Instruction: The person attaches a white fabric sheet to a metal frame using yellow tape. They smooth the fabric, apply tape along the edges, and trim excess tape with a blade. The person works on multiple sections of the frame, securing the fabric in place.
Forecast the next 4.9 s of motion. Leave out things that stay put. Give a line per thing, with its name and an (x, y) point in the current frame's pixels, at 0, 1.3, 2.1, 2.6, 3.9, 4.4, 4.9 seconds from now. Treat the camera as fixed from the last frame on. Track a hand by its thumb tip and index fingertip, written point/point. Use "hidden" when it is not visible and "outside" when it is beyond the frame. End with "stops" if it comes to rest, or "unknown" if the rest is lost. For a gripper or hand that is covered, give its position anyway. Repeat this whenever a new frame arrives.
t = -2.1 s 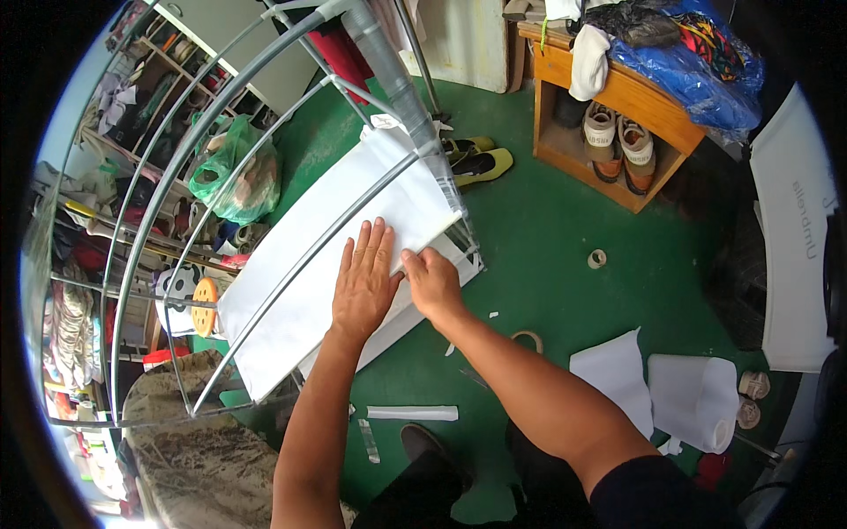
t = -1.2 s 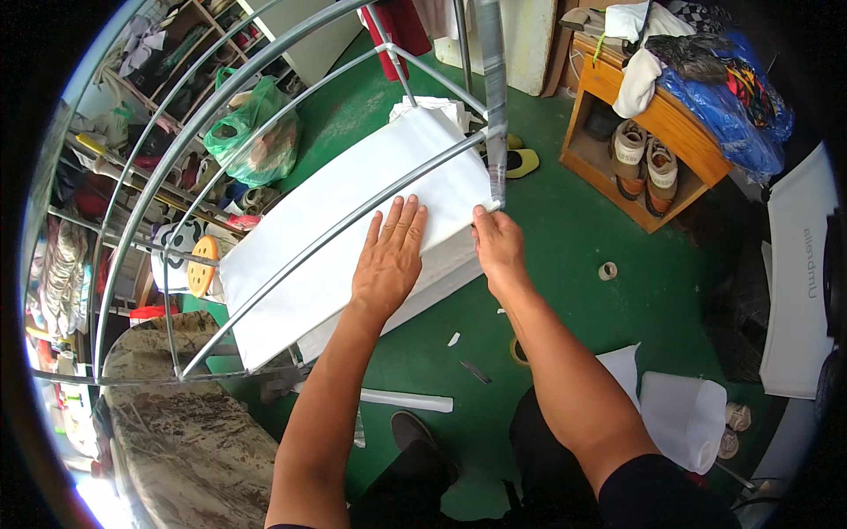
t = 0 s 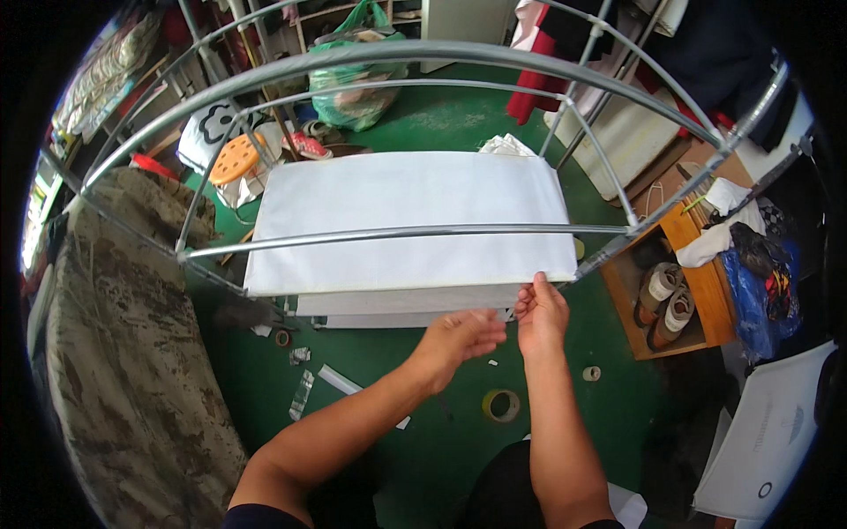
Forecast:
white fabric sheet: (413, 218) (392, 216) (381, 223) (381, 221) (376, 224) (373, 227) (368, 226)
left hand: (486, 314)/(495, 312) (441, 271)/(468, 278) (412, 279)/(432, 287) (404, 271)/(429, 279) (369, 273)/(390, 278) (345, 269)/(360, 274) (313, 268)/(332, 275)
right hand: (541, 274)/(534, 282) (551, 271)/(541, 273) (521, 271)/(515, 272) stops

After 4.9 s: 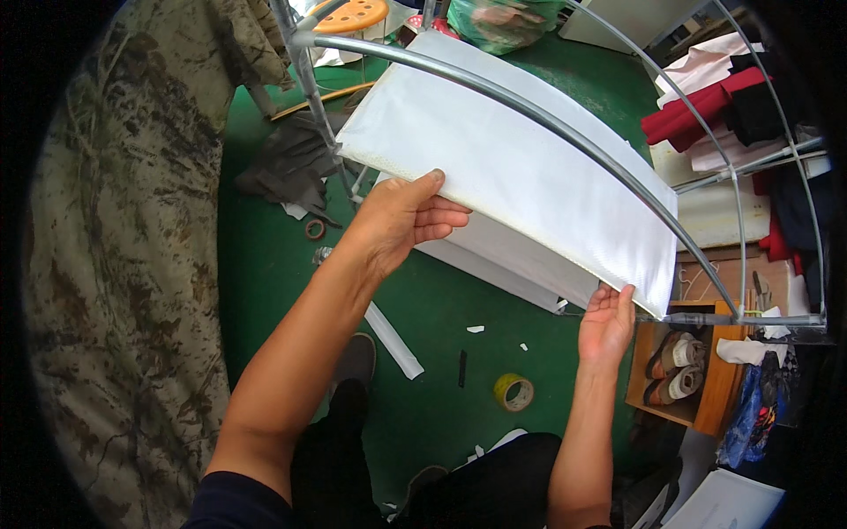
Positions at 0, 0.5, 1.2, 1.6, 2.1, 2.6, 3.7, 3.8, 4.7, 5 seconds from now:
white fabric sheet: (519, 159) (518, 157) (527, 159) (554, 174) (567, 183) (567, 183) (561, 184) (560, 183) (533, 161) (533, 161)
left hand: (440, 173)/(452, 191) (399, 147)/(412, 165) (357, 131)/(367, 136) (347, 127)/(358, 133) (345, 126)/(354, 134) (343, 127)/(351, 136) (465, 185)/(456, 190) (477, 190)/(469, 198) (468, 186)/(462, 194) (383, 146)/(382, 158)
right hand: (632, 288)/(624, 282) (632, 285)/(624, 280) (630, 285)/(622, 285) (625, 282)/(620, 279) (652, 298)/(647, 293) (658, 303)/(650, 294) (630, 286)/(617, 287) (614, 280)/(607, 284) (546, 239)/(537, 234) (606, 263)/(603, 258)

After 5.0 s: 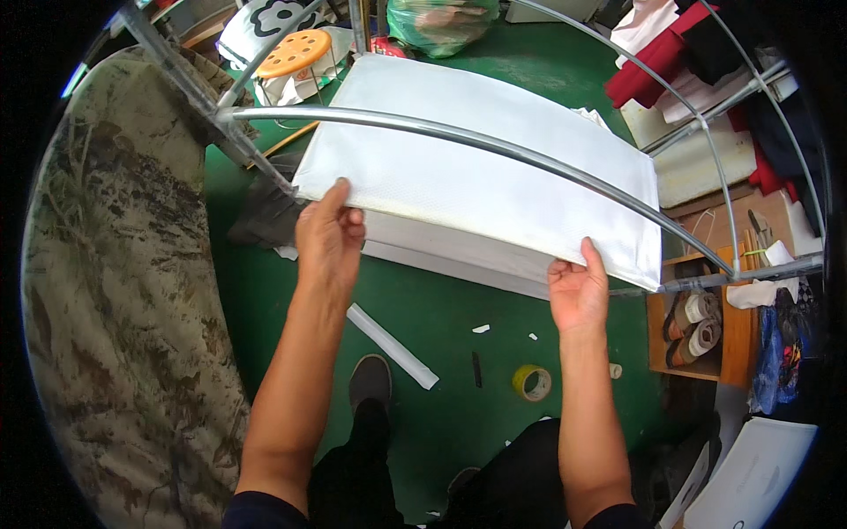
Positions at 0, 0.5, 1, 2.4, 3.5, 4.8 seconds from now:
grey metal tube rack: (483, 145) (483, 145) (483, 145) (575, 153) (550, 184) (533, 191)
white fabric sheet: (487, 159) (502, 163) (517, 163) (568, 167) (577, 191) (576, 179)
left hand: (343, 181)/(345, 192) (317, 173)/(327, 175) (439, 195)/(451, 204) (580, 253)/(579, 254) (510, 206)/(510, 217) (442, 217)/(443, 221)
right hand: (586, 240)/(583, 235) (640, 264)/(631, 262) (640, 276)/(629, 275) (549, 336)/(531, 338) (587, 347)/(582, 336) (537, 287)/(529, 282)

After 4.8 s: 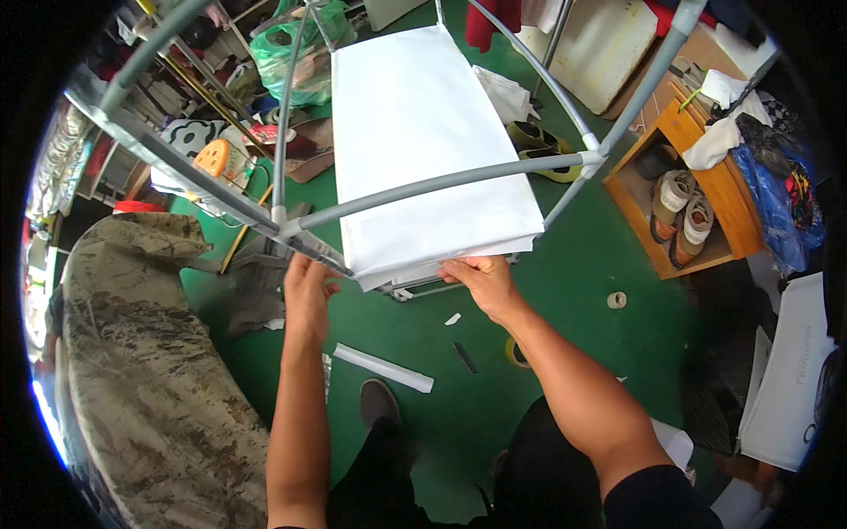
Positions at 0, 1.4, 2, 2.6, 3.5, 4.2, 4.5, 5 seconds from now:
grey metal tube rack: (423, 179) (413, 107) (402, 151) (405, 154) (315, 138) (319, 140) (367, 143) (395, 133)
white fabric sheet: (423, 152) (418, 142) (403, 145) (408, 150) (335, 165) (347, 162) (382, 161) (407, 159)
left hand: (322, 254)/(327, 255) (359, 257)/(355, 255) (345, 266)/(344, 265) (385, 251)/(391, 248) (238, 283)/(258, 269) (255, 282)/(263, 268) (247, 252)/(253, 243) (245, 213)/(253, 206)
right hand: (445, 265)/(439, 264) (424, 262)/(422, 265) (445, 290)/(441, 289) (486, 304)/(487, 297) (357, 349)/(348, 316) (389, 171)/(388, 182) (401, 202)/(397, 212) (552, 165)/(544, 185)

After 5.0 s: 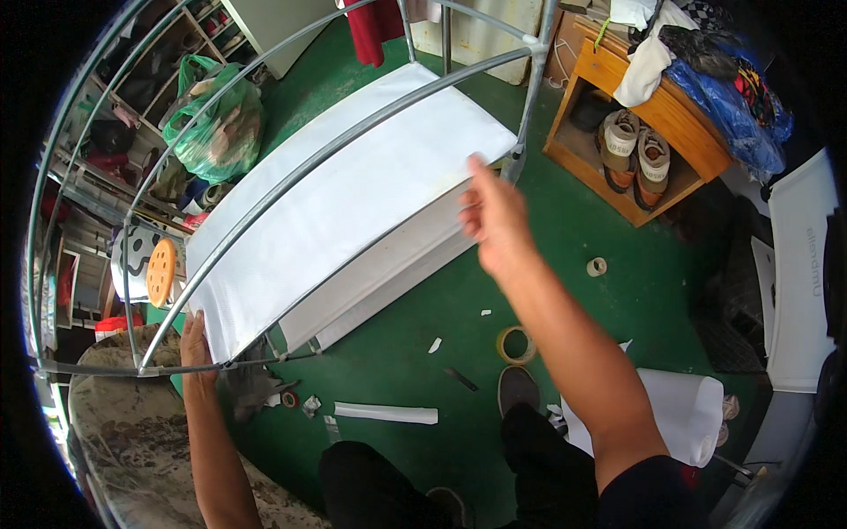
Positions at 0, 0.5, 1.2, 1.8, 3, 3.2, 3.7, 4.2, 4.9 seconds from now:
grey metal tube rack: (318, 179) (322, 178) (305, 197) stops
white fabric sheet: (337, 201) (342, 201) (324, 201) (321, 203) (322, 216) stops
yellow tape roll: (516, 345) (516, 345) (516, 345) (505, 340) (399, 363) (399, 364) (415, 376) (389, 359) (392, 361)
left hand: (200, 312)/(206, 302) (200, 312)/(207, 304) (210, 367)/(213, 369) (231, 348)/(255, 350) (413, 391)/(405, 382) (413, 392)/(404, 382) (418, 405)/(414, 390) (365, 368)/(381, 357) (368, 372)/(373, 360)
right hand: (468, 164)/(469, 187) (513, 141)/(509, 153) (494, 249)/(499, 257) (519, 326)/(520, 315) (432, 366)/(416, 347) (430, 375)/(418, 355) (426, 364)/(425, 354) (434, 358)/(432, 337) (425, 366)/(418, 356)

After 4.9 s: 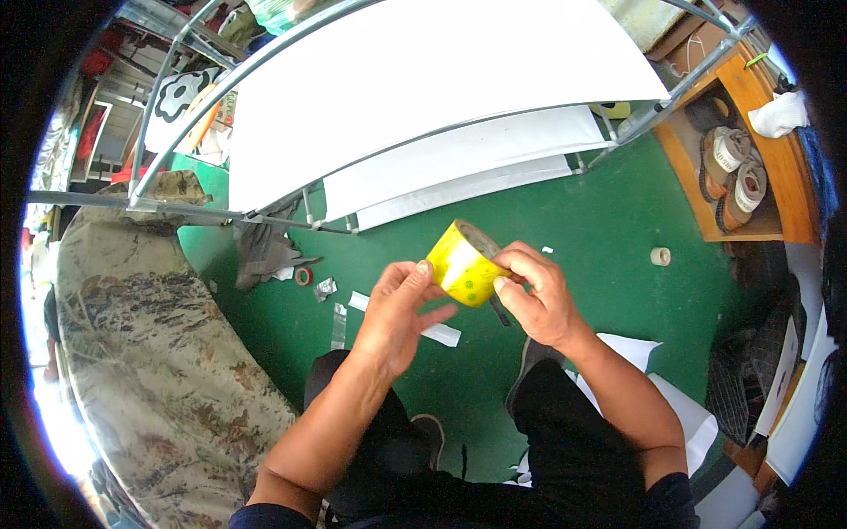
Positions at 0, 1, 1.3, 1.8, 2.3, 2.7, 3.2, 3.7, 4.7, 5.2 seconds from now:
yellow tape roll: (467, 263) (468, 296) (462, 296) (470, 299) (473, 297) (464, 296) (461, 286) stops
left hand: (427, 268)/(432, 256) (428, 267)/(457, 238) (436, 283)/(453, 242) (446, 280)/(458, 247) (443, 283)/(463, 245) (433, 271)/(451, 242) (473, 304)/(451, 240) (457, 287)/(448, 235) (425, 268)/(449, 233) (423, 270)/(447, 232)
right hand: (498, 282)/(492, 267) (517, 291)/(491, 277) (503, 294)/(482, 280) (504, 287)/(484, 280) (505, 287)/(486, 285) (494, 286)/(480, 288) (484, 285)/(484, 285) (488, 286)/(478, 276) (494, 288)/(482, 274) (492, 283)/(480, 283)

